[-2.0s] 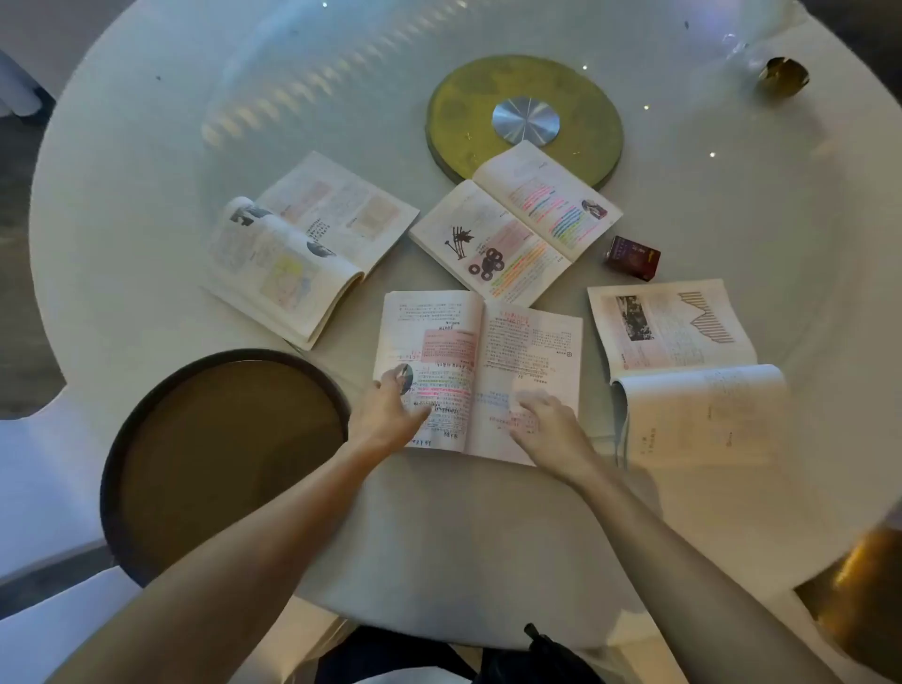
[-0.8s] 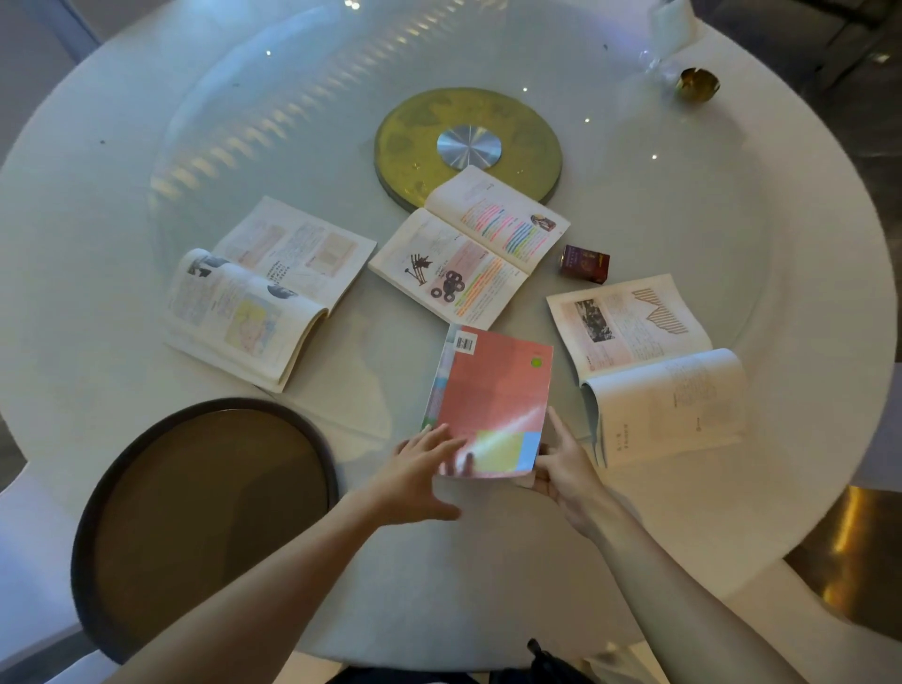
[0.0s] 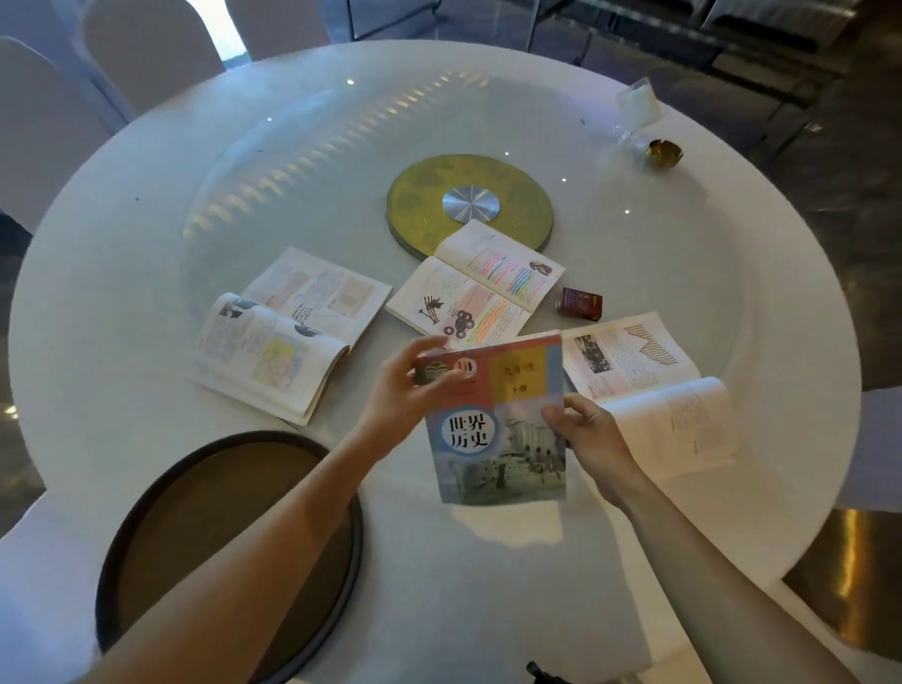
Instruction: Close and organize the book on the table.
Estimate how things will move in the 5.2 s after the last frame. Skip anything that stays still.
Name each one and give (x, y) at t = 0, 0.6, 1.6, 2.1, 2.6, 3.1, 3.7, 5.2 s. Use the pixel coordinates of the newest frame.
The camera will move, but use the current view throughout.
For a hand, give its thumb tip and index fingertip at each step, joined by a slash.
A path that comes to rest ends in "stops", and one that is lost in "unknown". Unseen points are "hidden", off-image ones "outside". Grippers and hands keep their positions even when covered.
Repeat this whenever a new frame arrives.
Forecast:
world history textbook with battleship cover: (496, 420) (493, 440) (485, 429) (485, 429) (485, 429) (485, 429) (485, 429) hidden
tan world history book: (648, 392) (648, 392) (648, 392) (650, 395) (635, 419) (610, 402) (606, 409) (484, 430)
left hand: (461, 375)/(450, 350) (447, 432)/(433, 410) (580, 388)/(556, 389) (607, 413)/(598, 415) (572, 424)/(563, 430) (551, 397)/(554, 409) (609, 437)/(605, 448) (445, 422)/(436, 419)
right hand: (544, 406)/(539, 408) (526, 414)/(522, 425) (648, 380)/(647, 372) (727, 409)/(723, 409) (712, 438)/(711, 432) (675, 390)/(666, 394) (624, 378)/(619, 368) (534, 433)/(540, 441)

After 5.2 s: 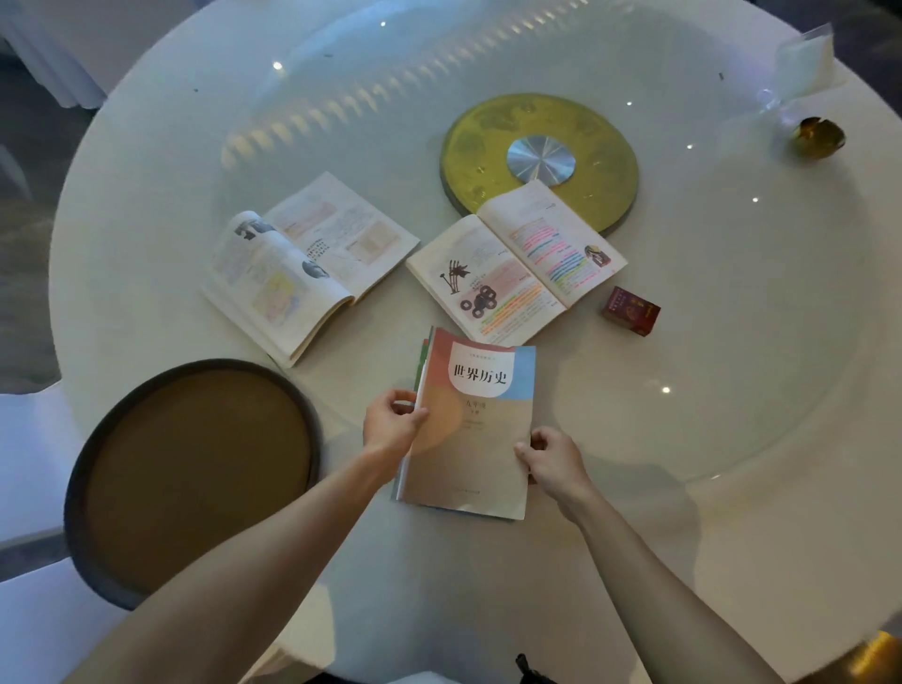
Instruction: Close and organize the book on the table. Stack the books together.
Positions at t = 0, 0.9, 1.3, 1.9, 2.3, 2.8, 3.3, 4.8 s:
tan world history book: (469, 426) (474, 430) (459, 457) stops
Chinese history textbook with horse chariot cover: (517, 264) (517, 264) (517, 264) (517, 260) (517, 257) (516, 260) (532, 240) (502, 367)
left hand: (424, 408)/(417, 402) (417, 374)/(412, 366) (450, 305)/(445, 310) (460, 279)/(457, 284) (468, 284)/(467, 280) (498, 271)/(492, 276) (503, 229)/(517, 251) (414, 387)/(418, 377)
right hand: (519, 447)/(525, 457) (517, 416)/(527, 417) (550, 324)/(565, 324) (565, 282)/(567, 280) (558, 278)/(553, 270) (545, 318)/(537, 300) (529, 286)/(523, 275) (547, 365)/(500, 387)

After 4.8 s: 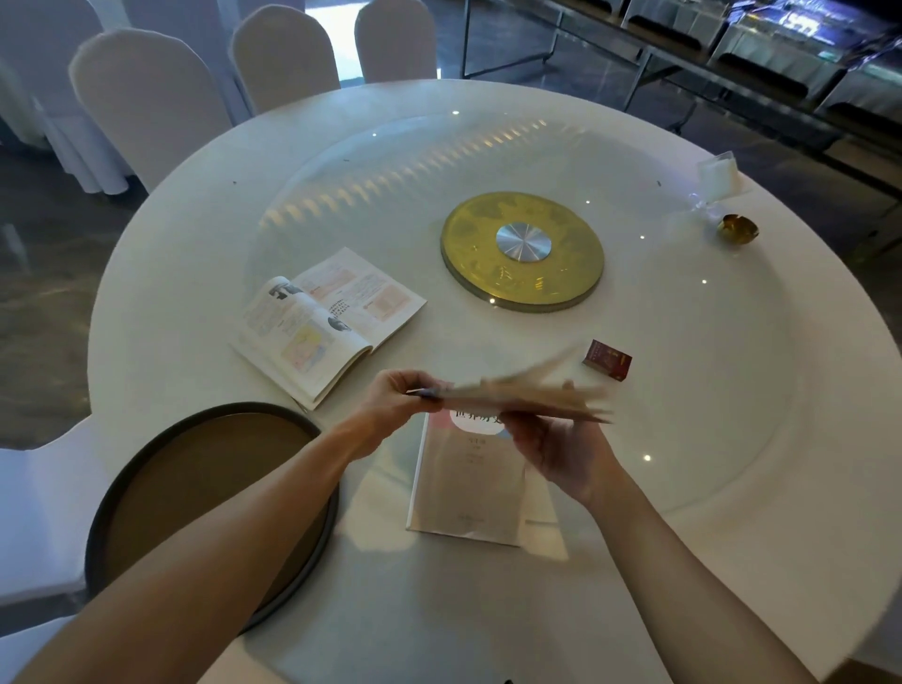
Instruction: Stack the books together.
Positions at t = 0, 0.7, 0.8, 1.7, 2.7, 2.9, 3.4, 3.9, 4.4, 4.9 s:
Chinese history textbook with horse chariot cover: (510, 395) (488, 439) (482, 454) (472, 471) (482, 452) stops
Chinese history textbook with yellow crowd cover: (324, 324) (324, 324) (324, 324) (324, 324) (327, 328) (330, 332) (326, 335) (347, 329) (411, 365) (475, 440)
left hand: (439, 410)/(445, 398) (432, 421)/(442, 434) (441, 438)/(445, 441) (433, 461)/(437, 463) (281, 348)/(269, 368) (283, 353)/(267, 370) (267, 341)/(254, 348) (318, 297)/(333, 307) (367, 364)/(362, 363) (432, 437)/(424, 429)
right hand: (549, 387)/(510, 411) (525, 456)/(518, 441) (522, 465)/(514, 453) (528, 458)/(525, 465) (372, 302)/(392, 287) (377, 305)/(401, 291) (388, 315)/(394, 313) (380, 342)/(369, 321) (447, 360)/(431, 354) (511, 446)/(507, 442)

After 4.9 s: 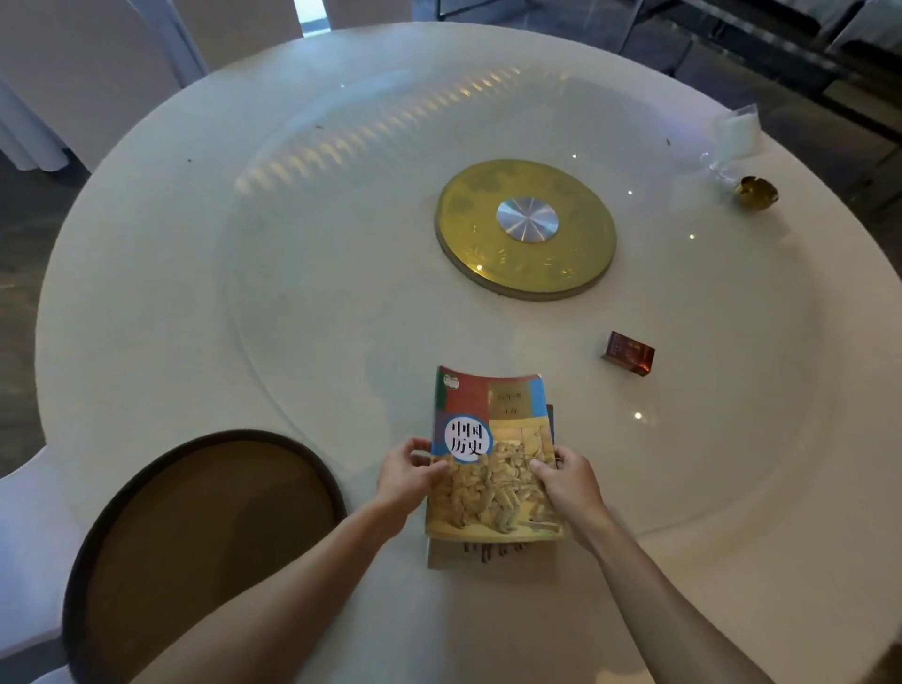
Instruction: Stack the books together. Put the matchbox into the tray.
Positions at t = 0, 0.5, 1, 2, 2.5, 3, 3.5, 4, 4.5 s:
Chinese history textbook with yellow crowd cover: (492, 457) (501, 489) (497, 488) (498, 454) (499, 422) stops
small red matchbox: (629, 353) (629, 353) (629, 353) (629, 353) (629, 353) (629, 353) (620, 353) (507, 347) (296, 445)
left hand: (447, 463)/(437, 453) (444, 500)/(451, 486) (447, 496)/(446, 466) (454, 452)/(462, 453) (459, 421)/(461, 421) (576, 352)/(565, 348) (615, 350)/(605, 352) (487, 346)/(477, 348) (270, 462)/(261, 467)
right hand: (534, 465)/(529, 459) (541, 503)/(553, 502) (547, 498)/(546, 513) (547, 460)/(541, 476) (546, 429)/(541, 445) (636, 368)/(641, 375) (638, 359)/(629, 364) (521, 350)/(521, 349) (314, 438)/(311, 428)

